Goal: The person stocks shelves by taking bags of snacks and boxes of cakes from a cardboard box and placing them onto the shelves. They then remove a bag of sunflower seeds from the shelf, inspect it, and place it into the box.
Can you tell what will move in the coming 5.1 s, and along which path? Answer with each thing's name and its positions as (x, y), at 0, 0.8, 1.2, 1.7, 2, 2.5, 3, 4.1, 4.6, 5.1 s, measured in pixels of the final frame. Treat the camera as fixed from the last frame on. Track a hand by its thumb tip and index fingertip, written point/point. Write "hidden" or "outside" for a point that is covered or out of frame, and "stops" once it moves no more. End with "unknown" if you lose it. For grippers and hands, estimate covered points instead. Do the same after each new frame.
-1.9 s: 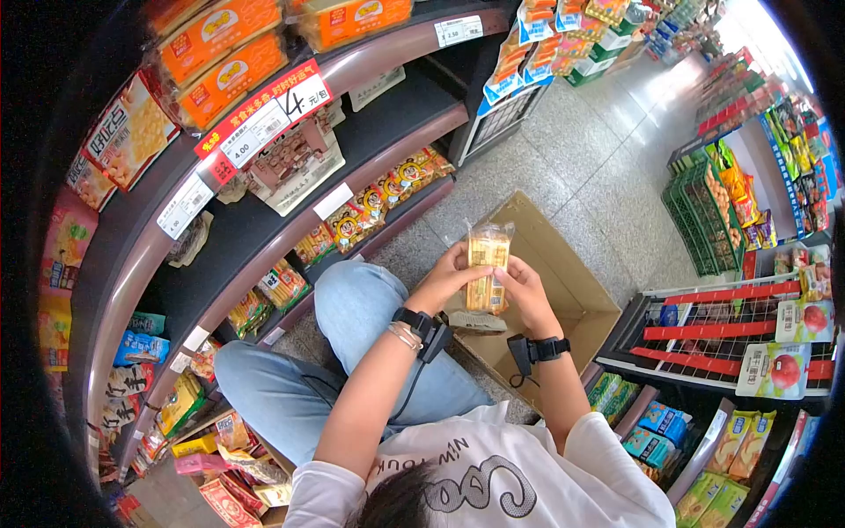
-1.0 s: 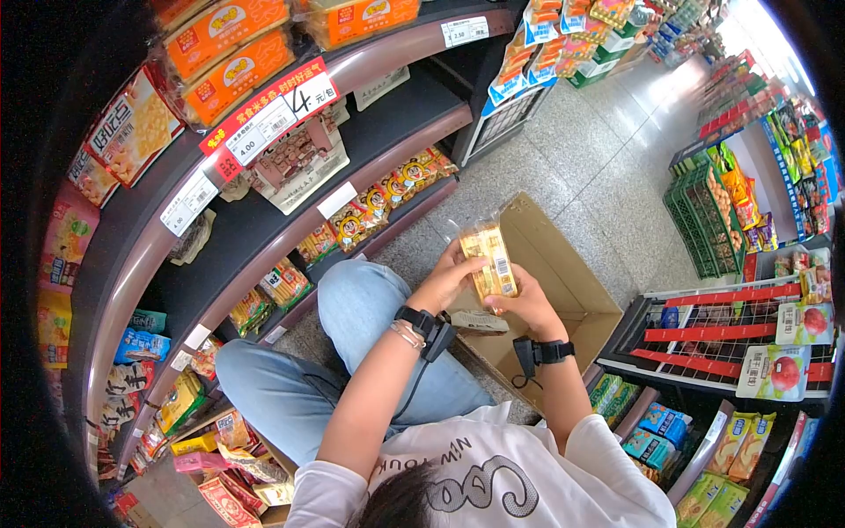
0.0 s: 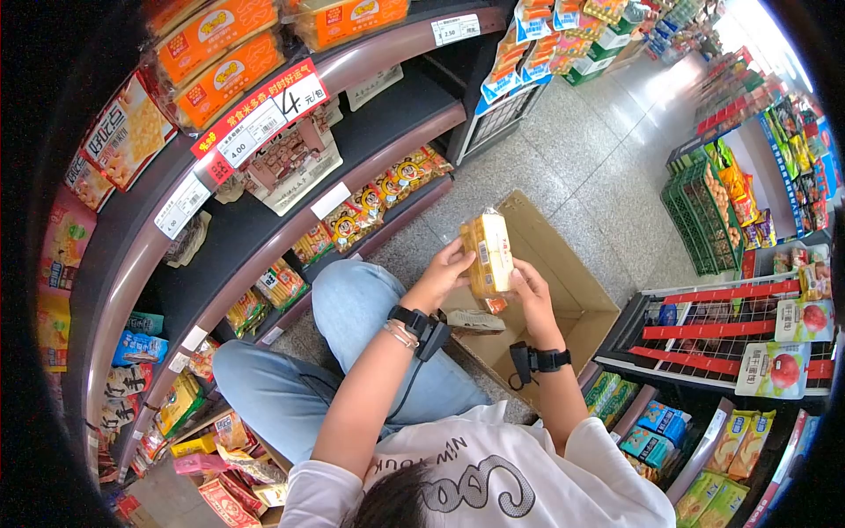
orange wrapped cake pack: (487, 253) (492, 271) (499, 274) (501, 269) (499, 267) (467, 177) outside outside stops
left hand: (475, 253)/(472, 237) (490, 271)/(496, 252) (490, 273)/(503, 260) (466, 246)/(488, 255) (460, 242)/(480, 249) (445, 217)/(433, 173) (362, 19)/(306, 3) (331, 4)/outside (344, 19)/outside (341, 10)/outside
right hand: (513, 273)/(505, 261) (508, 271)/(518, 251) (514, 268)/(515, 252) (530, 255)/(526, 261) (529, 256)/(527, 259) (503, 170)/(509, 160) (430, 10)/outside outside outside outside

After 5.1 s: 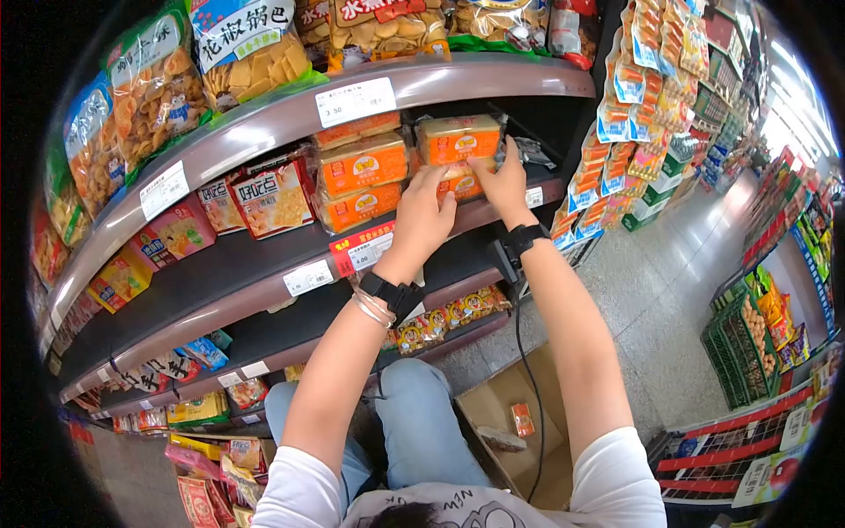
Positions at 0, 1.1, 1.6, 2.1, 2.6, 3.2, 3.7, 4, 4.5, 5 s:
orange wrapped cake pack: (522, 420) (522, 420) (522, 420) (522, 420) (522, 419) (525, 402) (525, 394) (527, 391) (524, 393) (516, 385)
left hand: (450, 192)/(445, 165) (512, 397)/(513, 399) (521, 402)/(522, 402) (527, 403)/(527, 403) (530, 404)/(530, 404) (527, 407)/(528, 406) (522, 410)/(518, 411) (527, 417)/(517, 420) (528, 426)/(515, 426) (525, 410)/(520, 411)
right hand: (473, 157)/(503, 137) (521, 414)/(516, 415) (519, 423)/(522, 425) (521, 427)/(523, 434) (526, 425)/(520, 434) (530, 416)/(522, 424) (526, 404)/(524, 404) (526, 396)/(524, 397) (521, 395)/(519, 398) (518, 388)/(517, 394)

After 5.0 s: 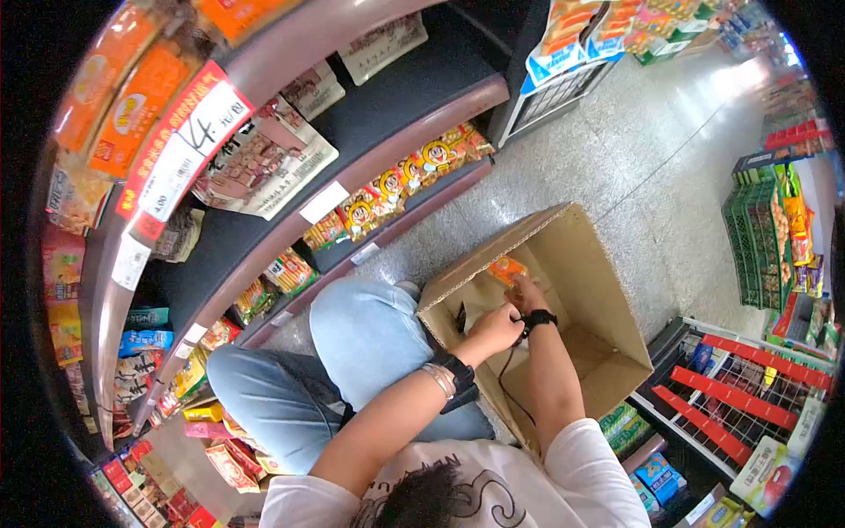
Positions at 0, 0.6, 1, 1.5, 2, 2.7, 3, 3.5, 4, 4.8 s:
orange wrapped cake pack: (508, 272) (527, 352) (518, 387) (466, 378) (461, 380) (465, 373) (465, 372) (463, 369) (460, 366) (462, 377)
left hand: (520, 322)/(514, 319) (509, 321)/(496, 287) (479, 328)/(472, 285) (453, 313)/(464, 282) (459, 314)/(463, 280) (455, 325)/(455, 271) (457, 328)/(454, 271) (443, 311)/(457, 274) (435, 305)/(456, 276) (439, 311)/(457, 272)
right hand: (511, 271)/(512, 277) (550, 343)/(559, 320) (555, 370)/(566, 337) (504, 352)/(521, 319) (498, 357)/(513, 323) (531, 341)/(512, 333) (531, 339)/(513, 334) (528, 339)/(512, 331) (523, 338)/(514, 324) (513, 358)/(531, 324)

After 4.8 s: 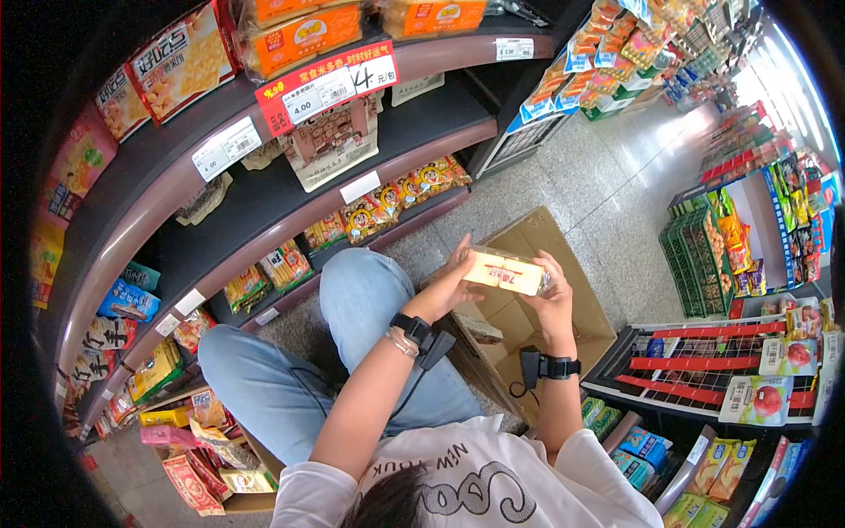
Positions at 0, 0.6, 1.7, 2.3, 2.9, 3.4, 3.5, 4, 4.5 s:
orange wrapped cake pack: (506, 272) (504, 274) (502, 276) (508, 277) (513, 269) (501, 141) (496, 99) outside outside
left hand: (470, 252)/(471, 239) (478, 259)/(473, 237) (478, 260)/(477, 237) (490, 285)/(482, 249) (482, 265)/(488, 264) (445, 161)/(426, 126) (434, 125)/(412, 93) outside outside
right hand: (520, 294)/(532, 261) (515, 285)/(530, 255) (532, 276)/(530, 265) (528, 279)/(535, 262) (522, 297)/(540, 264) (536, 168)/(555, 133) (537, 126)/(558, 89) outside outside

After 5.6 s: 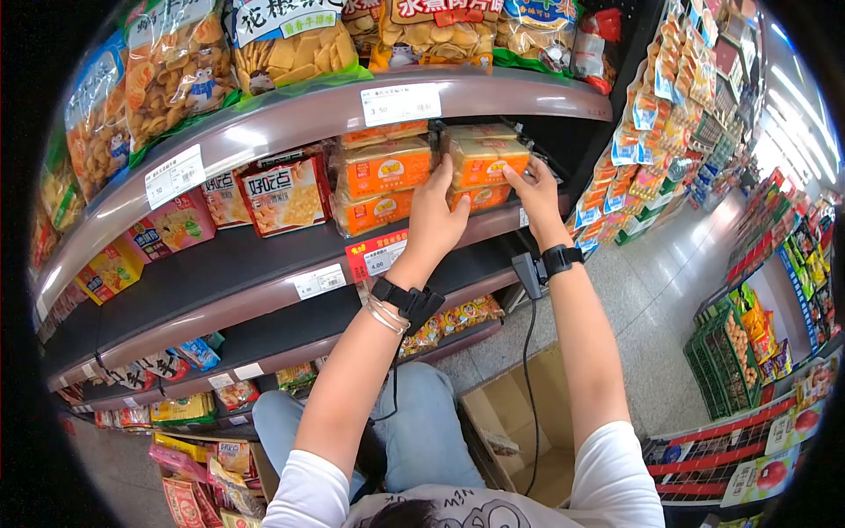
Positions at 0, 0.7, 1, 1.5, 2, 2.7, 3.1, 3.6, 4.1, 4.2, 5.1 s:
orange wrapped cake pack: (487, 160) (484, 159) (483, 160) (463, 185) stops
white and pink sunflower seed bag: (500, 444) (500, 444) (500, 444) (500, 444) (500, 444) (500, 444) (500, 444) (485, 433) (525, 419) (533, 411) (444, 367)
left hand: (463, 197)/(444, 154) (470, 211)/(441, 162) (473, 210)/(443, 160) (469, 206)/(439, 170) (506, 265)/(487, 237) (513, 395)/(511, 394) (512, 387)/(512, 388) (510, 388)/(510, 389) (524, 385)/(522, 383) (525, 383)/(524, 380) (443, 395)/(422, 349)
right hand: (505, 168)/(518, 155) (502, 166)/(514, 153) (502, 169)/(514, 156) (510, 174)/(527, 164) (536, 259)/(539, 252) (507, 425)/(512, 420) (493, 444)/(500, 433) (488, 441)/(495, 437) (534, 416)/(540, 419) (543, 409)/(550, 411) (442, 333)/(451, 328)

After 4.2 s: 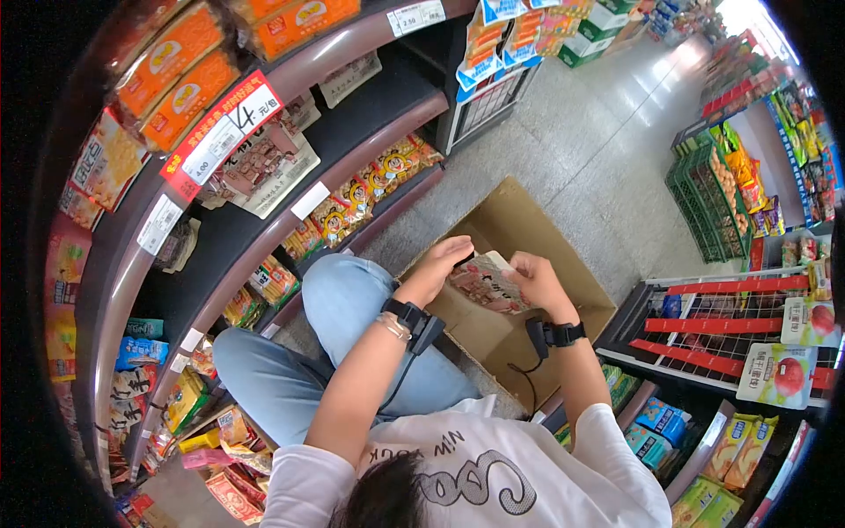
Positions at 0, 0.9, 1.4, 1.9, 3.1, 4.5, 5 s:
white and pink sunflower seed bag: (490, 282) (276, 291) (273, 217) (308, 240) (302, 258) (334, 244) (273, 265)
left hand: (469, 247)/(471, 239) (335, 307)/(297, 250) (306, 286)/(280, 259) (307, 302)/(305, 274) (314, 314)/(290, 278) (395, 333)/(319, 270) (281, 300)/(266, 278)
right hand: (505, 275)/(514, 277) (208, 255)/(216, 240) (236, 224)/(192, 153) (375, 292)/(378, 256) (363, 317)/(366, 269) (362, 323)/(371, 277) (349, 311)/(349, 279)

